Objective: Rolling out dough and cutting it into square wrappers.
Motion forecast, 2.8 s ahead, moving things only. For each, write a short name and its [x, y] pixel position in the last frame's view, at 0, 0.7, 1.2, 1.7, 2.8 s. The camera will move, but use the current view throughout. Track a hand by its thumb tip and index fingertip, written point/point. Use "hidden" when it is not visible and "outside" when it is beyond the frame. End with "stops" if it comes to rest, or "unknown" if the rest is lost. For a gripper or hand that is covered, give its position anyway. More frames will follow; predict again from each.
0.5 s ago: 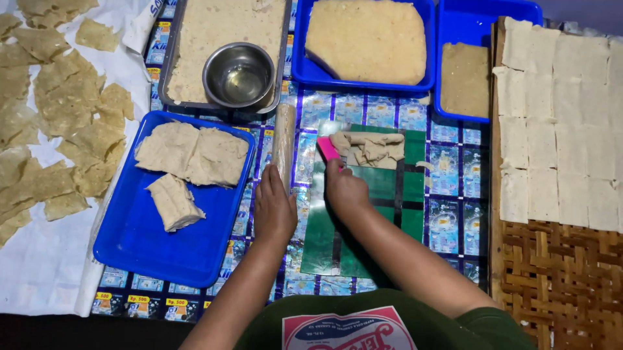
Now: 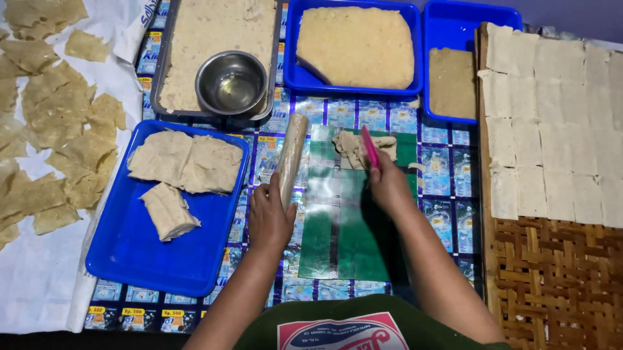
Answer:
plastic-wrapped wooden rolling pin: [290, 160] [375, 159] [361, 146] [359, 148] [375, 168]
pink plastic spatula: [371, 151] [437, 165] stops
small flattened piece of dough: [362, 150] [364, 144] [361, 136] [359, 140] [393, 154]
left hand: [294, 206]/[274, 175] [334, 184]/[343, 152] [347, 129]/[335, 103] [341, 128]/[334, 105] [393, 143]/[402, 116]
right hand: [375, 171]/[377, 154] [431, 168]/[429, 151] [383, 132]/[393, 110] [380, 133]/[394, 114] [401, 202]/[419, 177]

